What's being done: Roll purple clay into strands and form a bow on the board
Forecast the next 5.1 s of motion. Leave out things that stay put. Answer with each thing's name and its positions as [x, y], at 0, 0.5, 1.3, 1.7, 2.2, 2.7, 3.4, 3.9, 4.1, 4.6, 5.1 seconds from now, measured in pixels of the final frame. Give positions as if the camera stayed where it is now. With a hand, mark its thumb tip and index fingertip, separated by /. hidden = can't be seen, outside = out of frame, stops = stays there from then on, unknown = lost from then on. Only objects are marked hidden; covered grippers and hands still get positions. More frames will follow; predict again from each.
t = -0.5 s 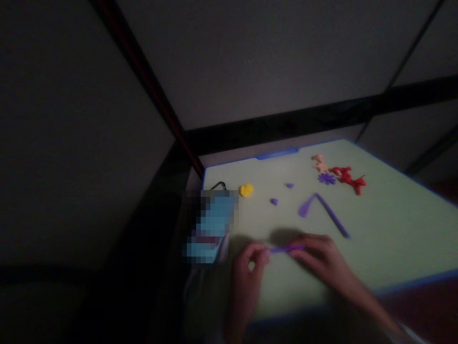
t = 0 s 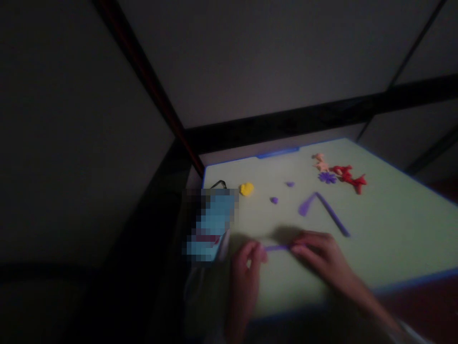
short purple clay strand: [278, 247] [279, 249] [279, 247] [278, 247] [278, 244] [278, 244] [283, 252] [283, 253] [284, 254] [277, 248] [280, 254]
left hand: [260, 245]/[264, 257] [271, 253]/[272, 254] [267, 252]/[267, 253] [263, 251]/[264, 254] [262, 249]/[262, 250] [256, 246]/[258, 247] [274, 257]/[275, 254] [274, 258]/[276, 254] [276, 258]/[278, 254] [271, 256]/[276, 253] [264, 262]/[269, 266]
right hand: [291, 246]/[292, 257] [290, 251]/[284, 249] [292, 247]/[292, 248] [292, 248]/[293, 248] [293, 245]/[295, 246] [294, 245]/[295, 246] [288, 257]/[284, 257] [288, 258]/[283, 257] [288, 259]/[281, 257] [287, 251]/[281, 244] [296, 252]/[292, 254]

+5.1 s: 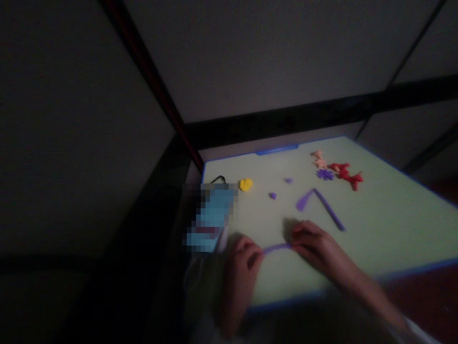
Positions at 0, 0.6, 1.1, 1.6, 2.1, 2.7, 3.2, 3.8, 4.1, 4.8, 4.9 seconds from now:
short purple clay strand: [276, 247] [275, 238] [276, 234] [277, 235] [268, 236] [270, 239] [269, 241] [270, 241] [270, 238] stops
left hand: [261, 254]/[266, 258] [283, 280]/[276, 233] [283, 279]/[278, 234] [283, 278]/[280, 236] [278, 276]/[271, 234] [265, 285]/[267, 245] [269, 284]/[269, 251] [274, 284]/[266, 241] [280, 283]/[272, 241] [283, 288]/[273, 243] [282, 287]/[272, 243]
right hand: [292, 245]/[288, 247] [299, 235]/[291, 229] [299, 235]/[291, 229] [298, 235]/[290, 229] [300, 234]/[292, 229] stops

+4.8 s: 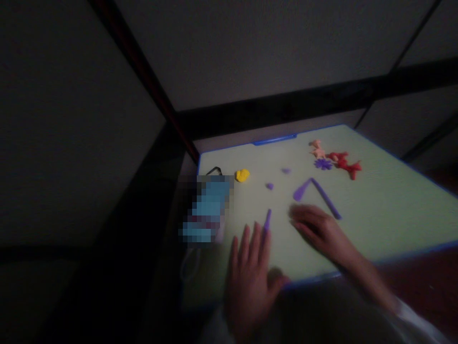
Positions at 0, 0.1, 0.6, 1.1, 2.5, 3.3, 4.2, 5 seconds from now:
short purple clay strand: [266, 226] [266, 226] [267, 229] [268, 217] hidden hidden hidden [270, 213]
left hand: [280, 275]/[270, 233] [279, 274]/[269, 233] [279, 263]/[267, 222] [286, 254]/[268, 217] [288, 239]/[270, 210] [288, 234]/[273, 206] [292, 243]/[275, 210] [289, 241]/[277, 209]

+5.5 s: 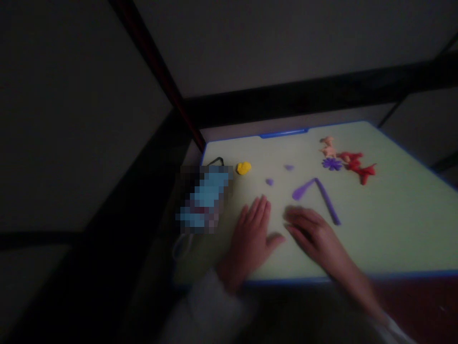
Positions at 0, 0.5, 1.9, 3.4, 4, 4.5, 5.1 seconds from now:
left hand: [282, 239]/[271, 206] [281, 239]/[272, 205] [278, 239]/[271, 204] [255, 242]/[258, 223] [247, 236]/[252, 224] [246, 237]/[251, 227] [254, 241]/[253, 239]
right hand: [290, 228]/[283, 221] [290, 228]/[283, 221] [291, 229]/[284, 222] [273, 242]/[259, 215] [273, 254]/[257, 220] [281, 290]/[258, 244] [272, 282]/[253, 239]

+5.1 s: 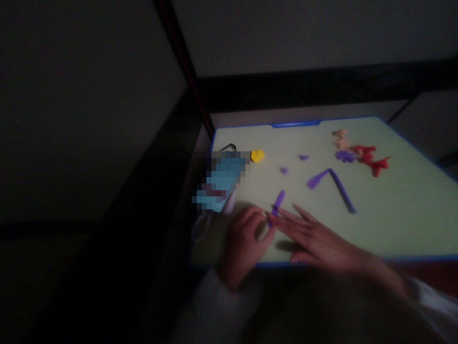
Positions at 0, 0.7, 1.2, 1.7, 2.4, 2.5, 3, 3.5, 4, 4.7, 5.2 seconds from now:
short purple clay strand: [276, 208] [275, 204] [277, 206] [279, 203] [278, 202] [278, 202] [282, 202] [283, 201] [282, 202] [284, 201] [285, 204]
left hand: [270, 226]/[269, 224] [268, 210]/[269, 216] [264, 216]/[262, 210] [278, 243]/[279, 217] [278, 244]/[278, 216] [279, 244]/[278, 216] [276, 241]/[278, 215] [268, 234]/[272, 216] [261, 228]/[266, 219] [261, 226]/[266, 219] [263, 224]/[267, 214]
right hand: [288, 263]/[271, 223] [289, 204]/[278, 191] [294, 208]/[282, 191] [283, 229]/[276, 201] [286, 235]/[275, 207] [285, 234]/[275, 207] [289, 228]/[282, 199] [281, 235]/[274, 206] [277, 254]/[269, 211] [279, 249]/[272, 208] [298, 232]/[289, 198]

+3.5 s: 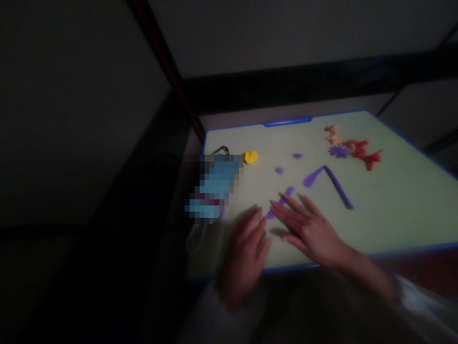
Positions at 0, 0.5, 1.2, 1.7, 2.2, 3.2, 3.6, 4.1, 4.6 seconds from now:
left hand: [267, 238]/[269, 219] [259, 233]/[264, 222] [259, 230]/[264, 222] [261, 227]/[265, 217] [306, 235]/[294, 200] [279, 223]/[271, 190] [271, 217]/[268, 198] [273, 216]/[277, 202] [275, 219]/[280, 204]
right hand: [281, 238]/[271, 208] [278, 258]/[267, 214] [279, 253]/[269, 210] [298, 234]/[286, 199] [308, 217]/[300, 192] [282, 213]/[275, 195] [283, 212]/[277, 192] [290, 213]/[279, 195] [292, 210]/[283, 186]

